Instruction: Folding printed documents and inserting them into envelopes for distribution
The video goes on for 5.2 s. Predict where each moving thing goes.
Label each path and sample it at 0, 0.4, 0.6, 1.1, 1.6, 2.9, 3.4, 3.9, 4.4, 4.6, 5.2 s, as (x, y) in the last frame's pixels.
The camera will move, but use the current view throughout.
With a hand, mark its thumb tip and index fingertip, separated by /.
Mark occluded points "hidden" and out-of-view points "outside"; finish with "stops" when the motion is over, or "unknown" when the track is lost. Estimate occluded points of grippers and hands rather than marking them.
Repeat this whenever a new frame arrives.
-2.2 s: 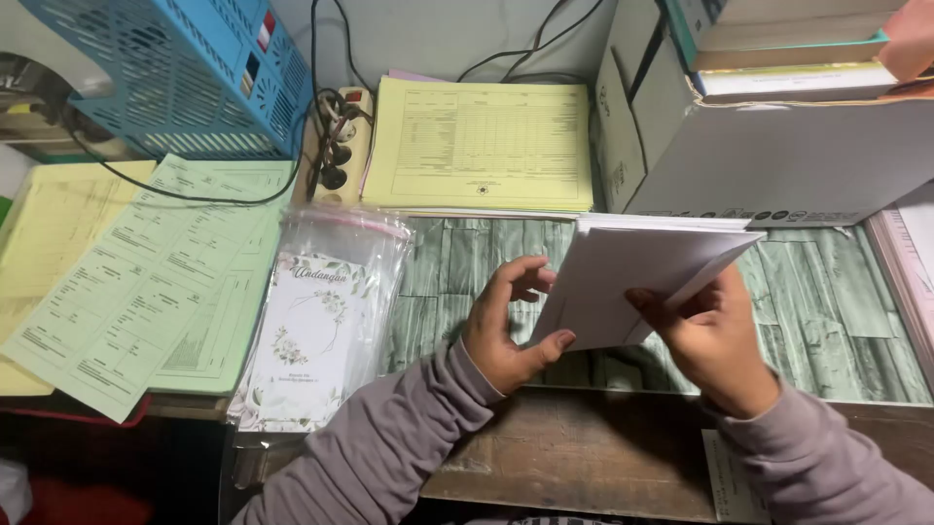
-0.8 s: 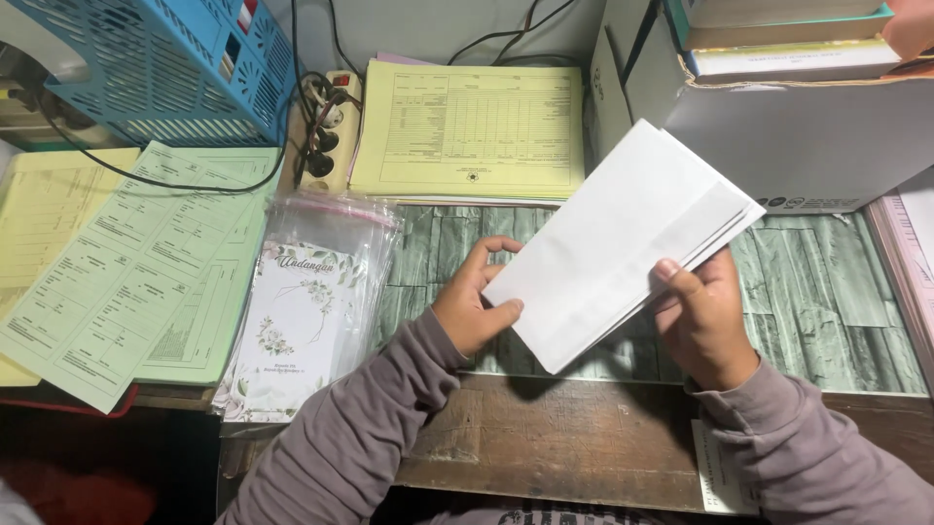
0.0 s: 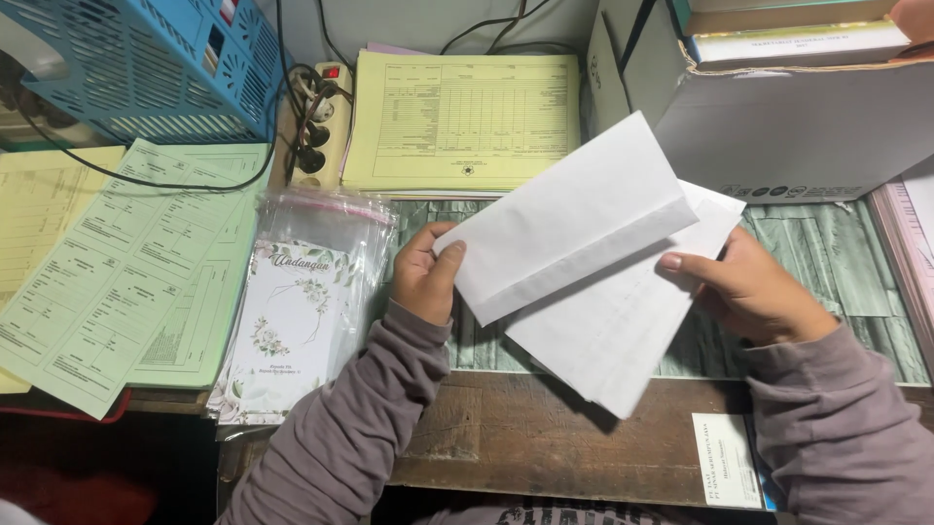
stack of white envelopes: (628, 314) (795, 267) (800, 272) (738, 257) (764, 261) (764, 252) stops
white envelope: (565, 219) (542, 309) (551, 319) (555, 323) (556, 322) (545, 292) (548, 293) (543, 287) (545, 284) (548, 286) (561, 276)
left hand: (460, 243)/(462, 235) (481, 270)/(489, 259) (487, 282)/(489, 273) (492, 290)/(496, 276) (439, 289)/(429, 243) (538, 365)/(520, 351) (537, 329)/(529, 270) (524, 303)/(525, 263) (524, 298)/(525, 258) (528, 298)/(527, 258) (537, 306)/(516, 247)
right hand: (668, 263)/(655, 220) (817, 244)/(825, 201) (806, 254)/(799, 237) (715, 238)/(694, 230) (663, 300)/(638, 266) (596, 344)/(593, 338) (609, 333)/(592, 328) (596, 324)/(581, 313) (592, 331)/(568, 316) (593, 332)/(564, 311) (604, 317)/(597, 305)

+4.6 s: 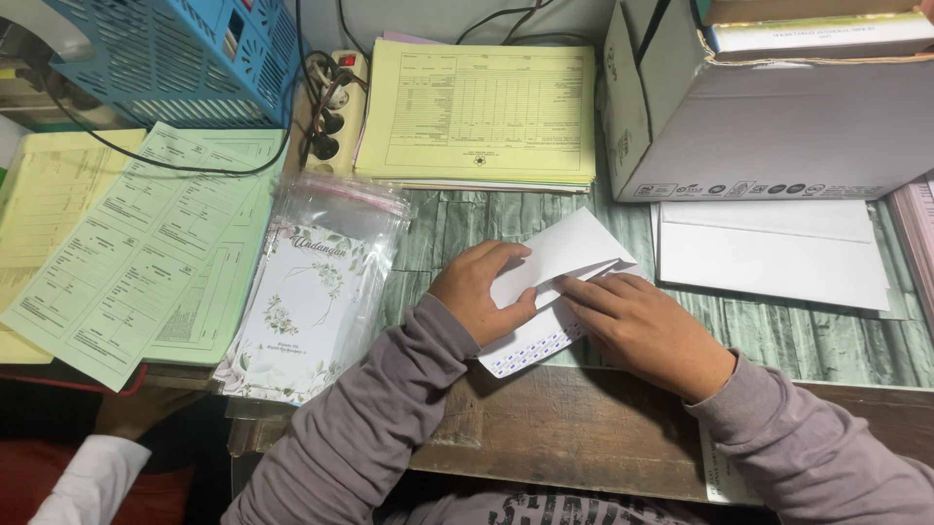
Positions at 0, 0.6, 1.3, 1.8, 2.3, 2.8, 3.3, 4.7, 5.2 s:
white envelope: (552, 281) (566, 272) (507, 275) (512, 277) (481, 273) (470, 290) (462, 288) (472, 293) (479, 272)
folded printed document: hidden (578, 298) (611, 321) (598, 333) stops
left hand: (530, 292)/(531, 252) (539, 300)/(520, 241) (472, 264)/(469, 228) (557, 331)/(527, 253) (526, 310)/(515, 279) (507, 302)/(447, 236) (491, 314)/(430, 238) (505, 295)/(425, 247) (479, 283)/(461, 185)
right hand: (595, 329)/(567, 307) (606, 314)/(599, 301) (658, 296)/(644, 297) (619, 316)/(618, 307) (612, 317)/(610, 311) (616, 323)/(611, 314) (617, 323)/(609, 314) (611, 350)/(604, 339) (613, 352)/(597, 335)

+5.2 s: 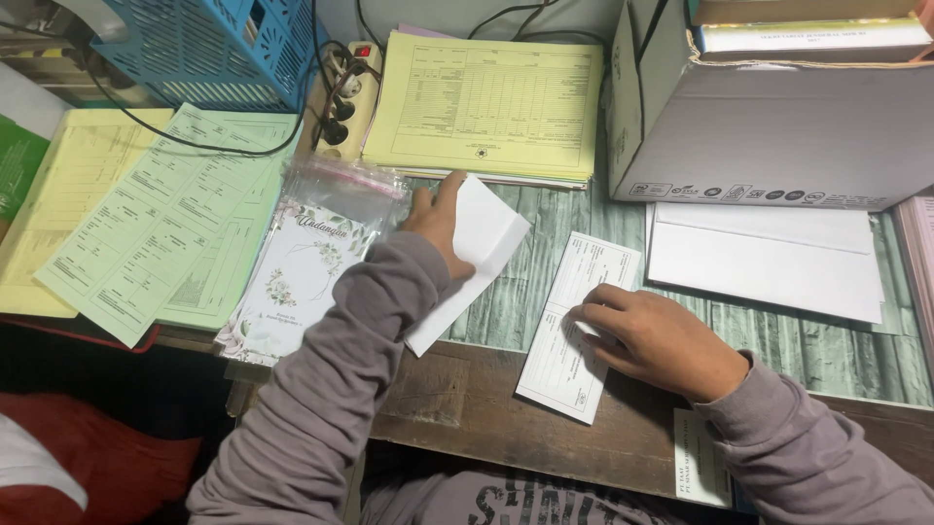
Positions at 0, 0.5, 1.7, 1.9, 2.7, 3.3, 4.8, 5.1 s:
white envelope: (467, 260) (503, 149) (490, 150) stops
bundle of floral invitations in plastic sleeves: (306, 268) (306, 268) (304, 271) (300, 271) (326, 282) (346, 289) (336, 291) (335, 297)
left hand: (469, 271)/(457, 175) (494, 158)/(548, 99) (385, 290)/(368, 230) (379, 271)/(340, 222) (345, 271)/(264, 220) (354, 277)/(297, 246) (322, 281)/(253, 220) (305, 301)/(276, 240)
right hand: (590, 344)/(576, 327) (583, 346)/(572, 323) (588, 341)/(562, 322) (579, 339)/(562, 319) (572, 340)/(561, 321) (572, 339)/(563, 319) (587, 340)/(561, 316) (556, 321)/(544, 305)

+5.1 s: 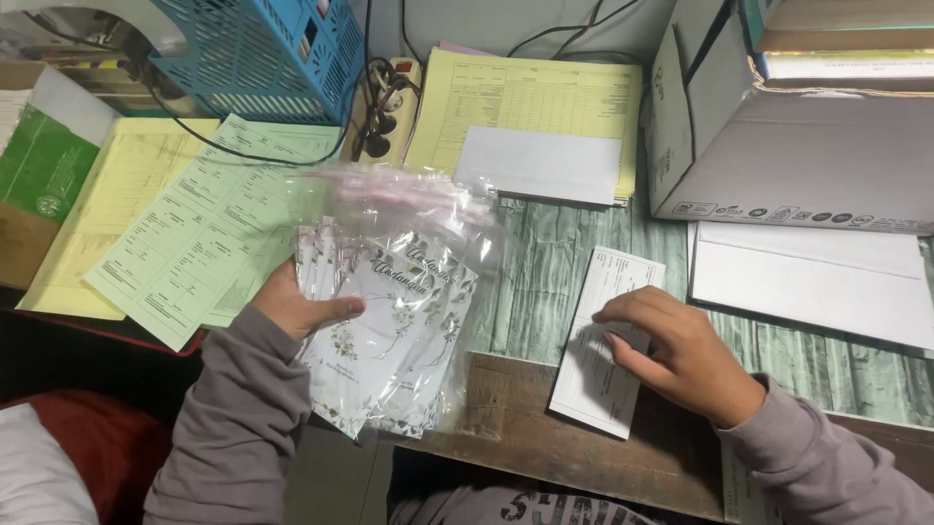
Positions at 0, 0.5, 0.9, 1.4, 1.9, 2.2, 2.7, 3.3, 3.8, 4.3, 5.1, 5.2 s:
folded printed document: (607, 341) (607, 341) (607, 341) (607, 341) (607, 341) (607, 341) (607, 341) (607, 341) (607, 341) (545, 333) (563, 225) (565, 224)
bundle of floral invitations in plastic sleeves: (387, 306) (466, 279) (480, 298) (501, 316) (520, 303) (527, 301) (528, 303) (521, 303) (483, 312) (306, 214) (376, 152) (406, 159)
left hand: (350, 309)/(321, 248) (447, 293)/(406, 229) (457, 306)/(398, 255) (387, 257)/(379, 250) (372, 279)/(318, 234) (387, 287)/(346, 263) (410, 292)/(361, 264) (422, 286)/(402, 259) (458, 345)/(405, 269) (347, 275)/(221, 209) (369, 168)/(313, 143) (394, 182)/(349, 152)
right hand: (605, 336)/(591, 320) (537, 303)/(539, 233) (552, 237)/(535, 227) (521, 312)/(536, 269) (535, 320)/(555, 258) (542, 316)/(561, 258) (544, 312)/(561, 258) (541, 320)/(557, 271) (525, 327)/(537, 268) (533, 320)/(514, 288) (584, 258)/(569, 250) (585, 254)/(572, 241)

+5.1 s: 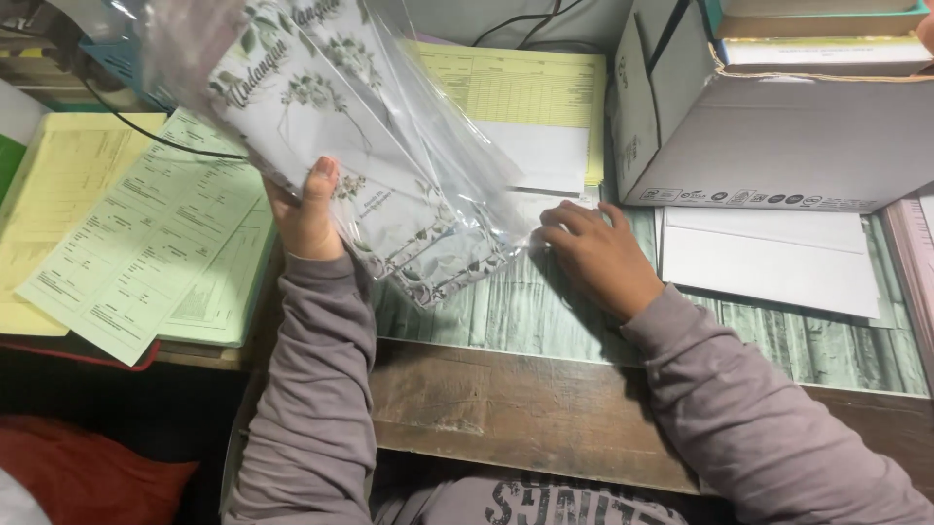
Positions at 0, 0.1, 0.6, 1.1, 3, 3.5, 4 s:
folded printed document: (540, 216) (541, 215) (511, 211) (466, 205) stops
bundle of floral invitations in plastic sleeves: (343, 146) (376, 153) (516, 159) (609, 182) (562, 225) (582, 217) (294, 218)
left hand: (336, 162)/(274, 137) (364, 176)/(314, 146) (508, 224)/(426, 143) (583, 267)/(549, 175) (542, 276)/(548, 242) (555, 242)/(564, 219) (333, 289)/(291, 286)
right hand: (560, 248)/(545, 240) (561, 244)/(547, 231) (606, 251)/(623, 163) (629, 246)/(687, 173) unknown

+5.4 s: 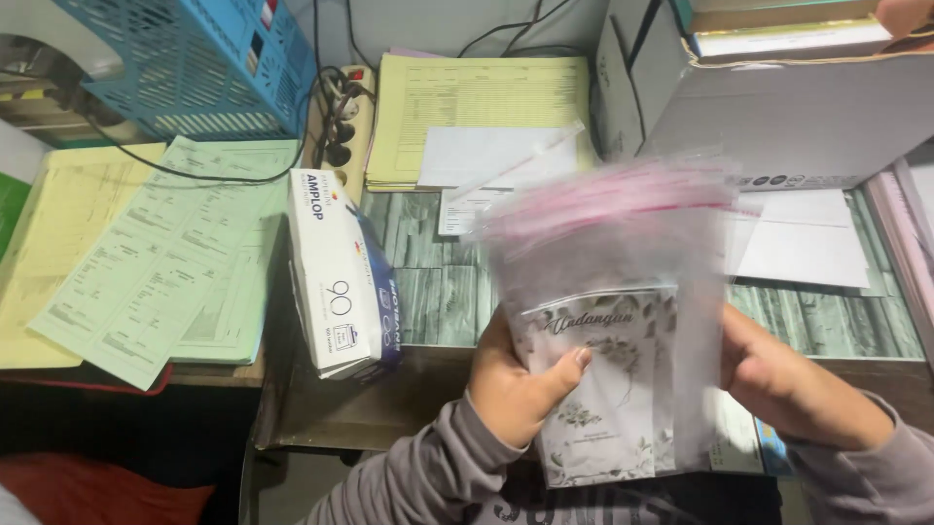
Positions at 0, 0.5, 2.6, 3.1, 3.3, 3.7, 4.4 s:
bundle of floral invitations in plastic sleeves: (610, 335) (840, 319) hidden hidden hidden hidden hidden
blue and white envelope box: (343, 273) (343, 273) (343, 273) (343, 273) (343, 273) (340, 274) (304, 282)
white envelope: outside outside hidden hidden hidden (663, 247) (551, 295)
left hand: (583, 346)/(563, 302) (688, 360)/(654, 281) (570, 316)/(579, 291) (529, 303)/(522, 284) (414, 329)/(357, 333) (383, 344)/(264, 338) (339, 359)/(205, 403)
right hand: (744, 366)/(650, 290) (898, 344)/(904, 271) unknown

